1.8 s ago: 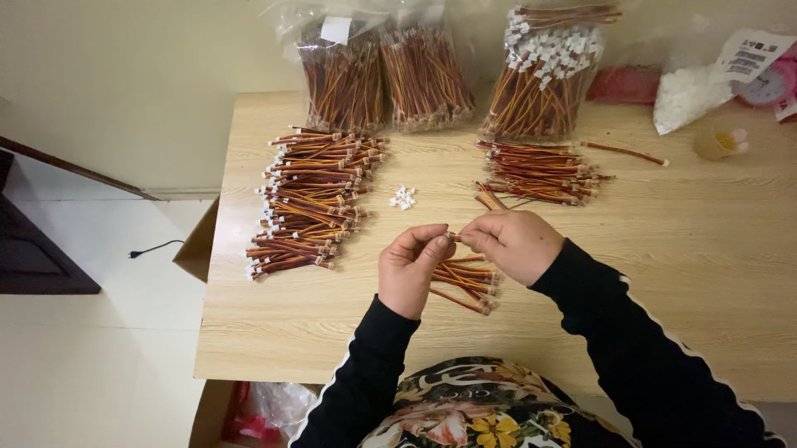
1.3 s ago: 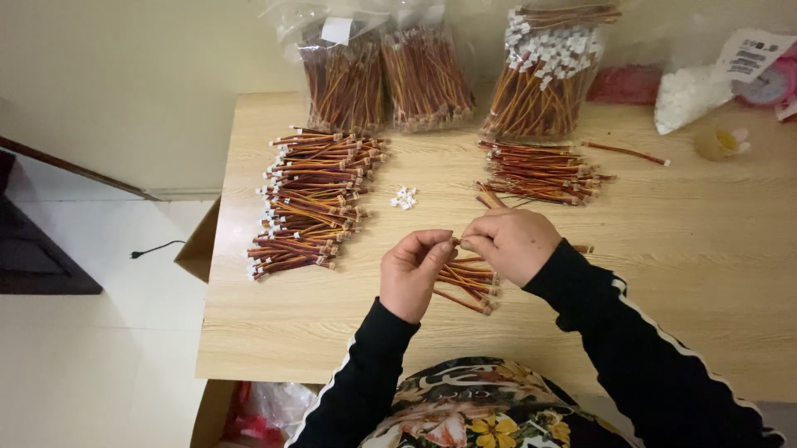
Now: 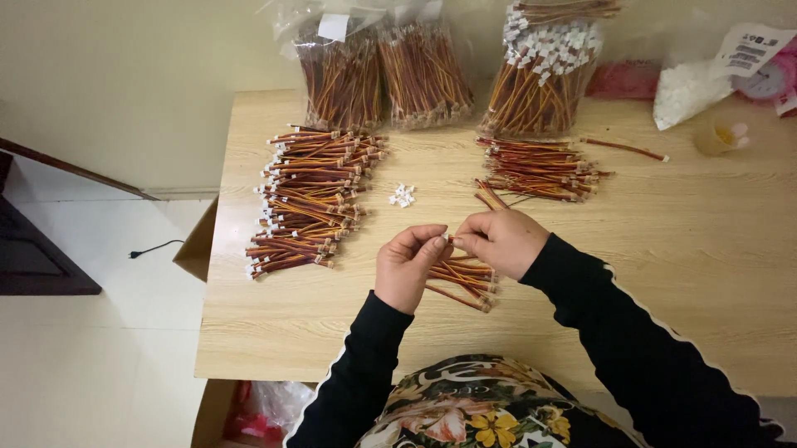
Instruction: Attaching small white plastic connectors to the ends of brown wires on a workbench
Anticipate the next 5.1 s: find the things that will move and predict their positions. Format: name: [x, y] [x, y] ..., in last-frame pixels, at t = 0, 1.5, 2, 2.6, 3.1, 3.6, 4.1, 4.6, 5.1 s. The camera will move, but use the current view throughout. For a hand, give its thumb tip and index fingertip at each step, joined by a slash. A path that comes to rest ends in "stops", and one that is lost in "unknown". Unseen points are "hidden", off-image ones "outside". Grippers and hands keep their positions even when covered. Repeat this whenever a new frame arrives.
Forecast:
brown and orange wire: [482, 199] [496, 228] [456, 243] [482, 222] [454, 222] [463, 222] [463, 229] [464, 232] [468, 244]
small white plastic connector: [447, 238] [426, 246] hidden hidden hidden hidden hidden hidden hidden
left hand: [441, 240]/[443, 227] [430, 267]/[429, 257] [485, 253]/[484, 224] [433, 234]/[441, 239] [430, 227]/[434, 233] [445, 227]/[442, 225] [443, 221]/[445, 228] [442, 226]/[446, 230] [427, 230]/[434, 234]
right hand: [460, 242]/[461, 249] [517, 249]/[527, 248] [500, 252]/[495, 225] [527, 203]/[533, 212] [466, 211]/[471, 203] [451, 224]/[453, 229] [452, 226]/[454, 233] [449, 234]/[448, 241] [454, 241]/[453, 247]

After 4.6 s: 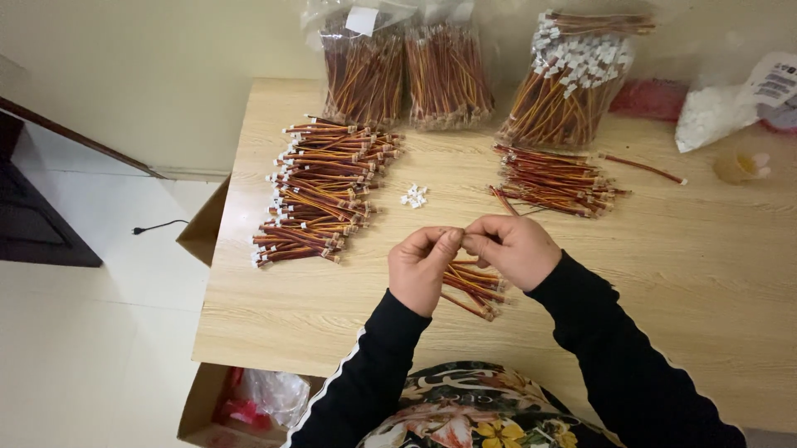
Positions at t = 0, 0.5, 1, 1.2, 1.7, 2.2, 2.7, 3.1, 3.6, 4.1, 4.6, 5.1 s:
brown and orange wire: [479, 239] [481, 251] [474, 252] [476, 245] [494, 240] [498, 224] [492, 243] [488, 254] stops
left hand: [457, 231]/[460, 235] [440, 233]/[447, 237] [445, 244]/[446, 245] [441, 233]/[444, 235] [408, 210]/[400, 207] [427, 210]/[436, 202] [444, 239]/[448, 227] [437, 244]/[444, 227] [439, 248]/[446, 235] [443, 249]/[449, 238] stops
right hand: [464, 239]/[461, 246] [468, 247]/[465, 252] [456, 254]/[454, 254] [465, 244]/[464, 246] [485, 241]/[485, 243] [486, 223]/[487, 227] [478, 237]/[481, 244] [470, 251]/[473, 258] [470, 250]/[477, 256] stops

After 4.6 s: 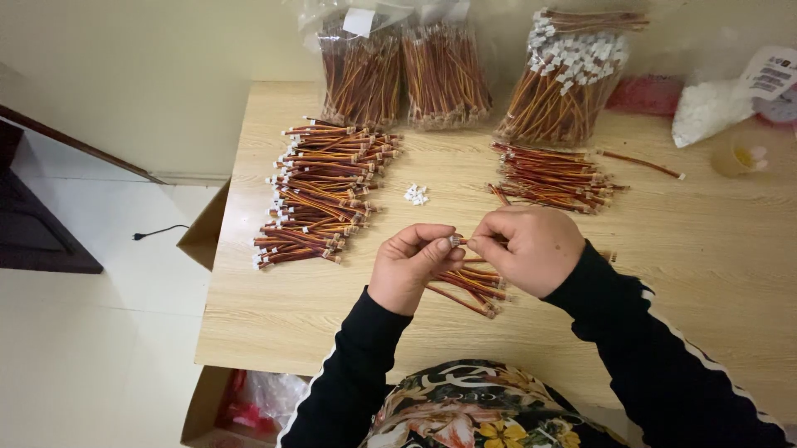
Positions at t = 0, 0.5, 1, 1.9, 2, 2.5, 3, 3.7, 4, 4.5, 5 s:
brown and orange wire: [496, 245] [495, 246] [497, 245] [495, 246] [494, 245] [496, 238] [508, 249] [462, 259] stops
brown and orange wire: [503, 198] [503, 198] [503, 198] [503, 198] [503, 198] [503, 198] [503, 198] [503, 198] [528, 205] [527, 241] [487, 244]
small white plastic connector: [453, 240] [454, 241] [454, 241] [449, 238] [449, 237] [451, 235] [451, 246] [424, 258] hidden hidden hidden
left hand: [446, 242]/[451, 231] [449, 242]/[452, 231] [454, 245]/[455, 228] [447, 240]/[450, 230] [445, 240]/[449, 231] [445, 235]/[449, 226] [447, 249]/[452, 241] [428, 263]/[418, 250] [444, 263]/[442, 247] [509, 274]/[524, 236] [479, 257]/[484, 250]
right hand: [475, 241]/[485, 248] [475, 245]/[484, 248] [476, 243]/[483, 247] [467, 242]/[476, 246] [465, 241]/[471, 245] [465, 237]/[470, 240] [463, 245]/[467, 250] [531, 248]/[543, 242] [530, 244]/[543, 249] [505, 265]/[503, 252] [505, 245]/[498, 232]

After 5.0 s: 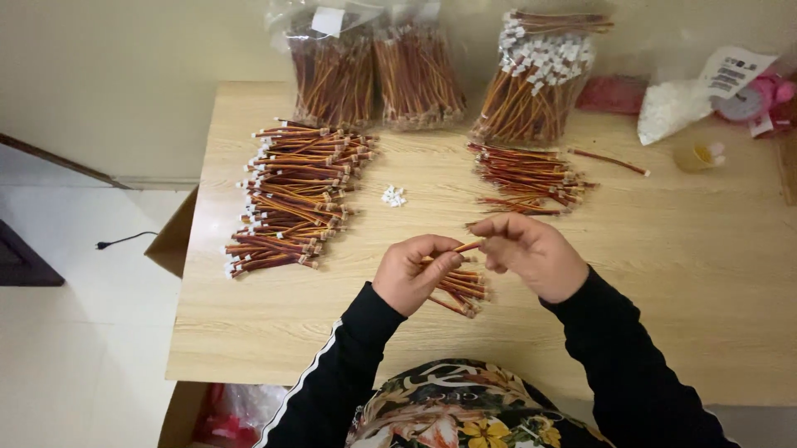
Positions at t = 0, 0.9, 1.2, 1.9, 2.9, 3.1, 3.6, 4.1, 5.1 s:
brown and orange wire: [466, 248] [472, 235] [463, 238] [463, 246] [452, 230] [465, 209] [481, 172] [492, 186] [459, 258]
left hand: [459, 256]/[463, 250] [423, 255]/[429, 257] [428, 250]/[431, 253] [432, 252]/[431, 257] [419, 247]/[422, 245] [390, 221]/[388, 213] [405, 209]/[401, 201] [402, 208]/[397, 205] [417, 254]/[419, 238]
right hand: [484, 244]/[477, 230] [528, 206]/[533, 214] [490, 219]/[489, 210] [448, 251]/[452, 249] [440, 252]/[444, 252] [452, 245]/[455, 246] [464, 238]/[466, 242] [468, 239]/[470, 243] [447, 255]/[454, 259]

